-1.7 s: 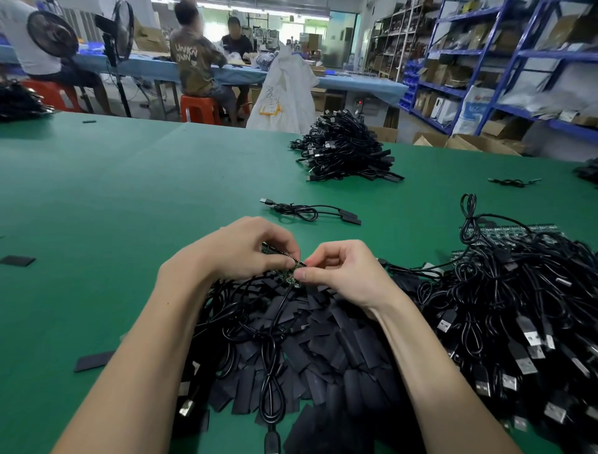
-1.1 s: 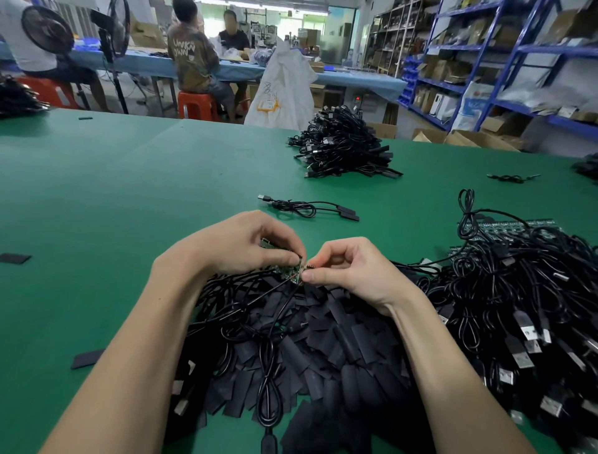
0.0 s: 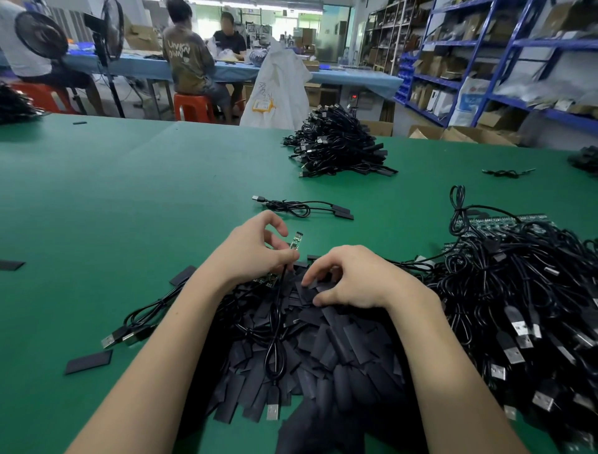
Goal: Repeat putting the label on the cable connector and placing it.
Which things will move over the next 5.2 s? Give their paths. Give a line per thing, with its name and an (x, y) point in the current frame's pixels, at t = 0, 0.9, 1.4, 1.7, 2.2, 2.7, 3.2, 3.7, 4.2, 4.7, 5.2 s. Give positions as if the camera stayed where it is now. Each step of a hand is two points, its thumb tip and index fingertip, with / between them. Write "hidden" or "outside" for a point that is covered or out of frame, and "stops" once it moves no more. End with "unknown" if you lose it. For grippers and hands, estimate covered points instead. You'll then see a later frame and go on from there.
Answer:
black USB cable with small circuit board: (276, 335) (277, 338) (277, 339) (277, 339) (278, 338) (278, 337) (278, 337) (279, 336) (282, 332) (287, 314) (289, 310)
flat black sleeve label: hidden (313, 269) (313, 258) (322, 238) (337, 237) (341, 230) (342, 231) (338, 231) (336, 233) (335, 230) (332, 225)
left hand: (298, 253)/(286, 237) (301, 256)/(293, 245) (304, 255)/(296, 246) (316, 258)/(308, 248) (318, 260)/(302, 254) (327, 266)/(322, 253) (327, 267)/(324, 253) (327, 264)/(324, 250) (322, 266)/(313, 251) (325, 249)/(318, 242) (322, 246)/(315, 237)
right hand: (309, 301)/(298, 286) (317, 278)/(308, 267) (315, 267)/(312, 258) (321, 249)/(321, 238) (323, 247)/(329, 239) (333, 228)/(335, 227) (336, 232)/(335, 229) (331, 231)/(334, 228) (331, 231)/(331, 233) (330, 230)/(329, 231) (327, 221)/(331, 205)

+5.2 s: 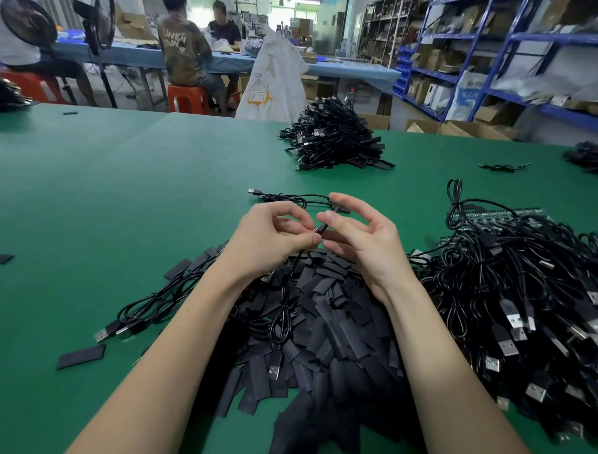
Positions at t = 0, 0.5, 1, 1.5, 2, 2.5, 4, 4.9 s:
black USB cable with small circuit board: (285, 305) (284, 305) (282, 296) (276, 264) (270, 221) (287, 206) stops
circuit board strip with attached black cables: (181, 290) (181, 290) (181, 290) (181, 290) (181, 290) (181, 290) (212, 296) (227, 290)
flat black sleeve label: (329, 219) (326, 220) (332, 218) (344, 203) (347, 176) (334, 219) (334, 211) (334, 211)
left hand: (319, 240)/(311, 231) (320, 235)/(310, 235) (314, 240)/(308, 243) (319, 213)/(316, 217) (324, 172)/(323, 178) (309, 207)/(317, 208) (274, 240)/(275, 248) (294, 241)/(285, 222)
right hand: (323, 215)/(328, 198) (322, 216)/(325, 198) (327, 221)/(329, 215) (317, 270)/(316, 254) (323, 262)/(317, 256) (326, 250)/(322, 263) (276, 254)/(280, 252) (302, 234)/(302, 232)

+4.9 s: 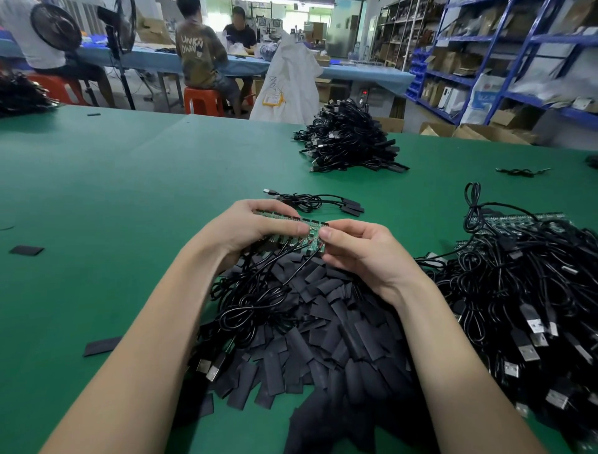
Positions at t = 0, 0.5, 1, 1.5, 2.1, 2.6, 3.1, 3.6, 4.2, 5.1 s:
black USB cable with small circuit board: (257, 304) (258, 307) (258, 307) (267, 294) (272, 275) (275, 278) (276, 280) (276, 285) (277, 291) (273, 293)
circuit board strip with attached black cables: (248, 286) (251, 285) (252, 285) (239, 294) (251, 311) stops
flat black sleeve label: hidden hidden hidden hidden hidden hidden (333, 266) (350, 227) (362, 214) (360, 224)
left hand: (312, 239)/(302, 221) (310, 240)/(318, 232) (309, 239)/(319, 231) (296, 230)/(284, 210) (317, 238)/(315, 236) (318, 242)/(314, 240) (319, 242)/(316, 242) (327, 242)/(324, 241) (333, 238)/(334, 240) (336, 247)/(337, 249)
right hand: (320, 233)/(320, 232) (320, 236)/(318, 233) (320, 235)/(318, 232) (326, 227)/(332, 225) (333, 244)/(335, 237) (322, 295)/(318, 283) (328, 272)/(330, 261) (348, 242)/(350, 226) (363, 220)/(359, 209) (365, 229)/(354, 219)

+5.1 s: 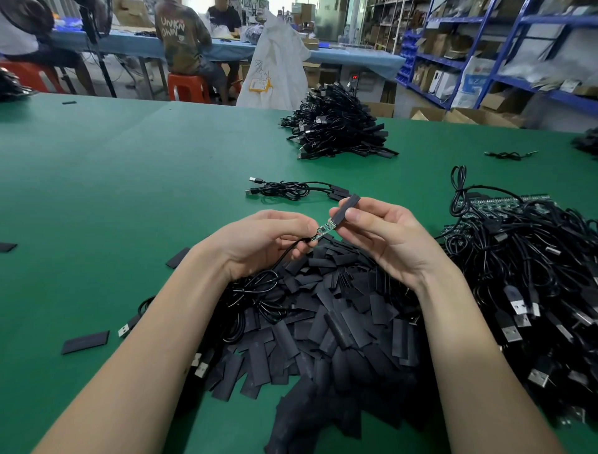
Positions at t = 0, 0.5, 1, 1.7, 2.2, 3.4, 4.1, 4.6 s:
black USB cable with small circuit board: (257, 284) (253, 283) (256, 279) (273, 266) (274, 264) (281, 266) (279, 266) (285, 266)
flat black sleeve label: (345, 210) (341, 209) (332, 211) (338, 200) (335, 198) stops
left hand: (320, 235)/(322, 236) (315, 229)/(318, 230) (315, 225)/(319, 227) (320, 221)/(314, 218) (319, 217)/(315, 216) stops
right hand: (350, 216)/(339, 205) (345, 214)/(338, 204) (335, 218)/(329, 206) (338, 203)/(333, 198) (336, 200)/(331, 194) (327, 200)/(332, 182) (330, 194)/(339, 166) (326, 196)/(339, 164)

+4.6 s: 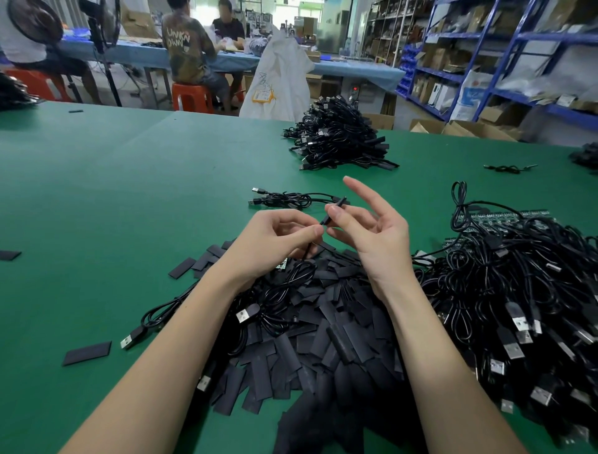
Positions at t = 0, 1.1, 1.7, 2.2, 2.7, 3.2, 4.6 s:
black USB cable with small circuit board: (288, 278) (292, 196) (293, 207) stops
circuit board strip with attached black cables: (235, 309) (235, 309) (235, 309) (235, 309) (230, 300) (227, 291) (229, 298)
flat black sleeve label: (335, 211) (362, 177) (344, 209) stops
left hand: (321, 228)/(321, 232) (338, 176)/(339, 178) (307, 202)/(307, 192) (275, 204)/(276, 208) (274, 222)/(276, 226) (294, 237)/(279, 218) (294, 245)/(298, 238)
right hand: (329, 209)/(342, 179) (396, 198)/(377, 198) (381, 206)/(362, 209) (317, 235)/(304, 235) (275, 262)/(267, 245) (294, 247)/(296, 224) (300, 241)/(300, 235)

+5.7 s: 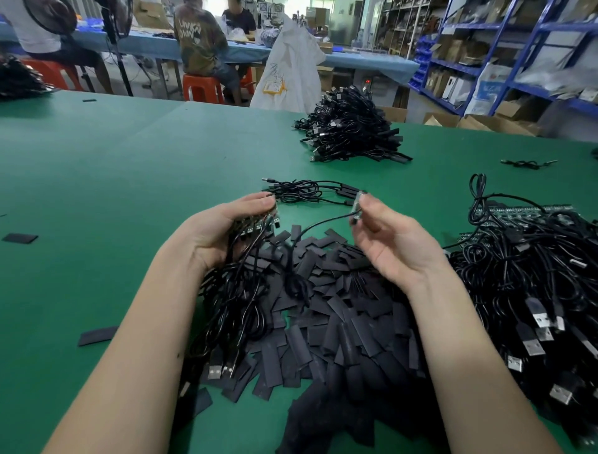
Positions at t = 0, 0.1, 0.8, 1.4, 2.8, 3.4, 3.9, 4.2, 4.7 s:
black USB cable with small circuit board: (292, 267) (310, 248) (301, 256) (301, 259) (299, 265) stops
circuit board strip with attached black cables: (234, 281) (232, 281) (250, 297) stops
flat black sleeve label: hidden hidden hidden hidden (328, 250) (342, 234) (364, 201) (364, 203) (363, 206)
left hand: (273, 205)/(279, 197) (276, 216)/(279, 209) (346, 217)/(345, 206) (326, 211)/(325, 203) (328, 214)/(330, 216) (333, 221)/(331, 215) (331, 223)/(334, 216) (335, 224)/(336, 216) (335, 228)/(337, 217)
right hand: (358, 203)/(357, 200) (378, 191)/(375, 189) (352, 197)/(348, 199) (331, 268)/(329, 264) (326, 257)/(327, 247) (338, 244)/(342, 237) (367, 206)/(365, 196) (363, 209)/(363, 199) (364, 212)/(361, 199)

